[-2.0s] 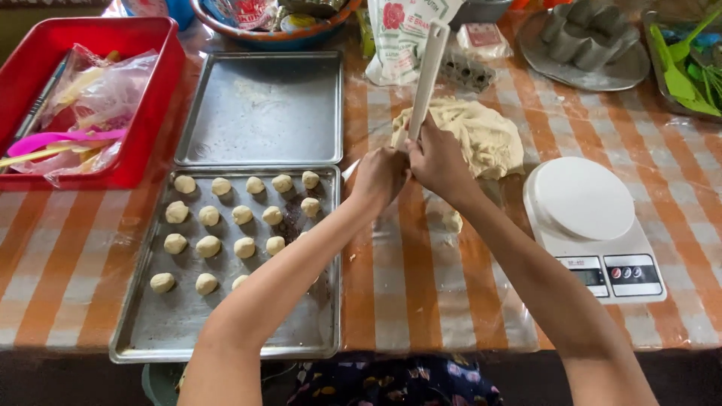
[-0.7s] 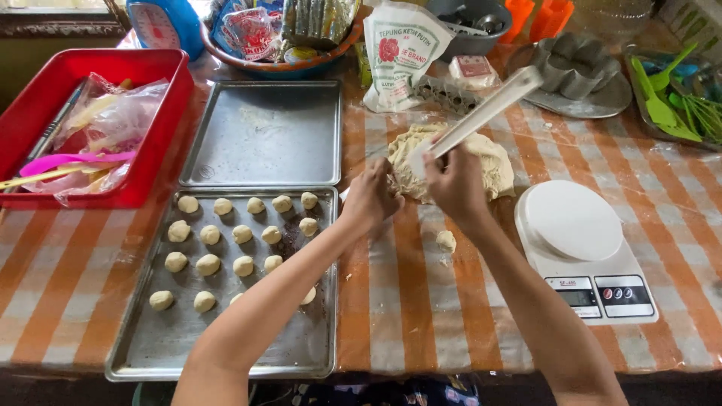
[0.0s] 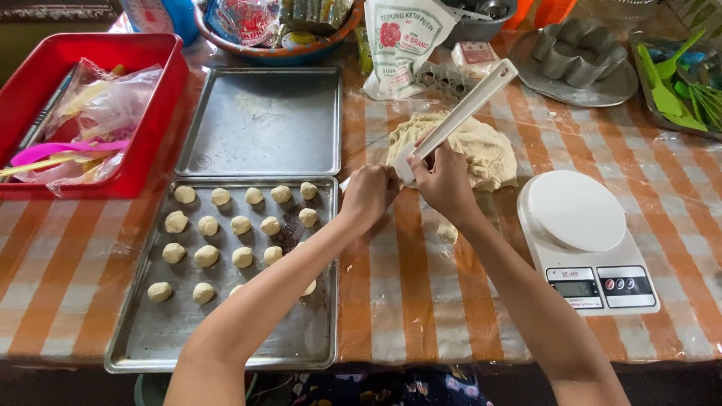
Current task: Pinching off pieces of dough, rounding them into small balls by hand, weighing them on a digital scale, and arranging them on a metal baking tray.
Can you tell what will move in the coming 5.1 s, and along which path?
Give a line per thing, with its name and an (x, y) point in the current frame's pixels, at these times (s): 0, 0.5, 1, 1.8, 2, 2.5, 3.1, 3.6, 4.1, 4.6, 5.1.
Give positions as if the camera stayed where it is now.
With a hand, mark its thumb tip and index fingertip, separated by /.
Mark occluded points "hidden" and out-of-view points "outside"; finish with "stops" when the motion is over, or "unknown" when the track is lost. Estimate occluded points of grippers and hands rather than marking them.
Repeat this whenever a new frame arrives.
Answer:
white plastic spatula: (449, 124) (489, 109) (467, 180) (435, 279) stops
small dough piece: (447, 232) (448, 232) (447, 232) (549, 207) (576, 201) stops
left hand: (395, 186)/(395, 186) (456, 199)/(457, 202) (392, 263)/(386, 254) (395, 298)/(377, 291) (390, 296)/(377, 286) (388, 296)/(375, 289) (391, 298)/(375, 288) (392, 296)/(370, 295) stops
right hand: (413, 159)/(419, 150) (450, 160)/(456, 146) (469, 274)/(467, 263) (479, 228)/(469, 211) (583, 211)/(581, 197) (630, 220)/(596, 175) (643, 244)/(609, 234) (640, 217)/(607, 207) (665, 240)/(626, 217) (653, 324)/(622, 288) (619, 319)/(632, 283)

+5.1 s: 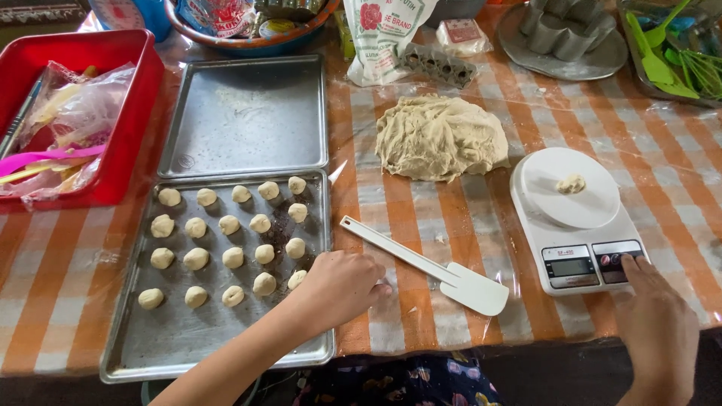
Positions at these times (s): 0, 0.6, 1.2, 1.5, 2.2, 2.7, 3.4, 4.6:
right hand: (616, 294)/(628, 258) (650, 311)/(629, 261) (661, 306)/(631, 274) unknown

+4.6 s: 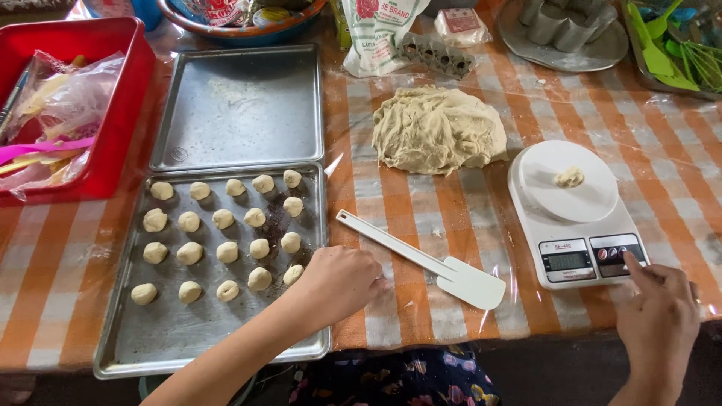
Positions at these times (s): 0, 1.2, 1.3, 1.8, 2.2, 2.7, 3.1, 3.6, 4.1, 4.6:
right hand: (637, 296)/(630, 257) (704, 308)/(678, 297) (702, 295)/(674, 286) (578, 200)/(568, 171) (559, 184)/(555, 162) (596, 173)/(586, 151) (630, 180)/(610, 172) (603, 182)/(586, 160) (560, 181)/(553, 178) (367, 201)/(357, 197)

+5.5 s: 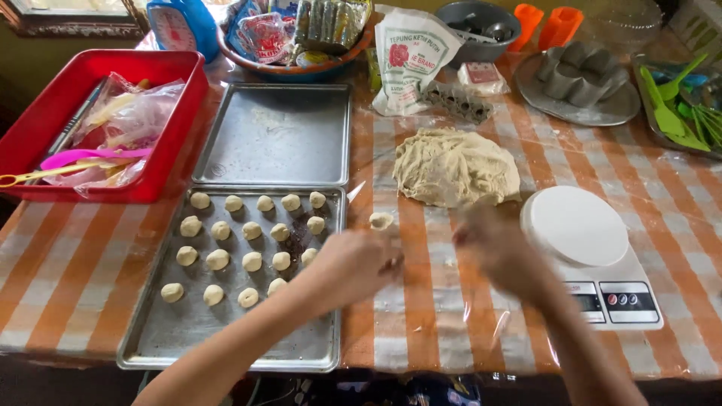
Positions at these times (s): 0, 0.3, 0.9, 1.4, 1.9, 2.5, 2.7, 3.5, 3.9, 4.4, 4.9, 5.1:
white plastic spatula: (488, 194) (512, 151) (490, 158) (483, 155) (470, 162) (453, 172) (481, 151) (476, 158) (493, 151) (496, 151) (468, 161) (478, 155)
left hand: (396, 265)/(389, 270) (416, 206)/(429, 193) (411, 205)/(422, 204) (411, 216)/(416, 219) (411, 226)/(416, 228) (408, 231)/(414, 224) (409, 228)/(418, 219) (423, 216)/(414, 204) (432, 217)/(420, 205) (425, 197)/(420, 201) (416, 211)/(422, 207) (405, 218)/(417, 200)
right hand: (456, 242)/(451, 237) (496, 153)/(502, 149) (450, 172)/(451, 172) (454, 178)/(458, 185) (447, 187)/(454, 194) (426, 183)/(424, 186) (442, 182)/(446, 184) (451, 183)/(456, 195) (458, 179)/(462, 187) (462, 177)/(465, 184) (449, 184)/(452, 186) (457, 188)/(463, 194)

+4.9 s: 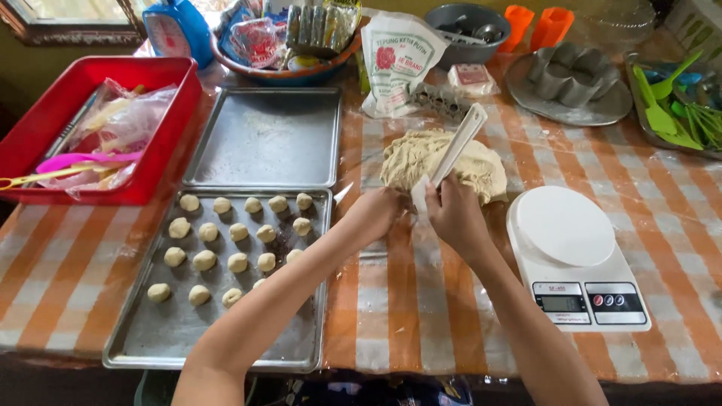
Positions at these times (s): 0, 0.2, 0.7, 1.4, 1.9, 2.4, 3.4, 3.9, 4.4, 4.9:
white plastic spatula: (449, 161) (458, 155) (455, 155) (469, 158) (466, 158) (475, 156) (505, 154) (473, 218) stops
small dough piece: hidden hidden hidden hidden hidden hidden hidden (396, 212) (490, 213) (564, 214)
left hand: (400, 212)/(407, 208) (391, 219)/(403, 201) (391, 216)/(391, 217) (403, 206)/(403, 210) (404, 209)/(397, 212) (401, 204)/(395, 200) (401, 221)/(404, 205) (394, 226)/(403, 206) (446, 274)/(461, 249) (390, 311)/(399, 290)
right hand: (430, 185)/(434, 186) (438, 188)/(445, 195) (432, 185)/(433, 184) (435, 178)/(438, 182) (431, 180)/(437, 189) (440, 175)/(442, 178) (469, 196)/(480, 188) (460, 241)/(484, 201) (458, 244)/(454, 228) (551, 217)/(564, 211)

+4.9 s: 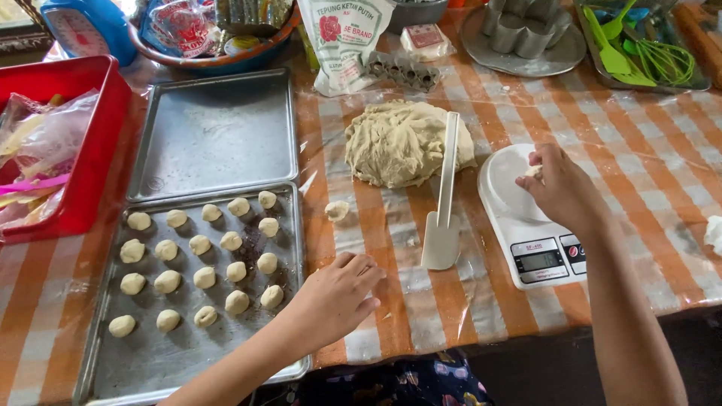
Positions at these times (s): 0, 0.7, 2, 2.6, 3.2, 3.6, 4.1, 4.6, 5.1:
left hand: (375, 300)/(381, 276) (369, 292)/(377, 260) (374, 293)/(376, 260) (374, 298)/(375, 261) (375, 298)/(376, 262) (374, 299)/(375, 262) (359, 295)/(374, 261) (374, 295)/(372, 262) (374, 299)/(374, 262)
right hand: (521, 178)/(533, 170) (435, 240)/(427, 230) (519, 207)/(500, 188) (545, 173)/(543, 166) (583, 170)/(556, 161) (585, 169)/(560, 170) (435, 284)/(421, 294) (514, 309)/(493, 310) (545, 217)/(539, 186)

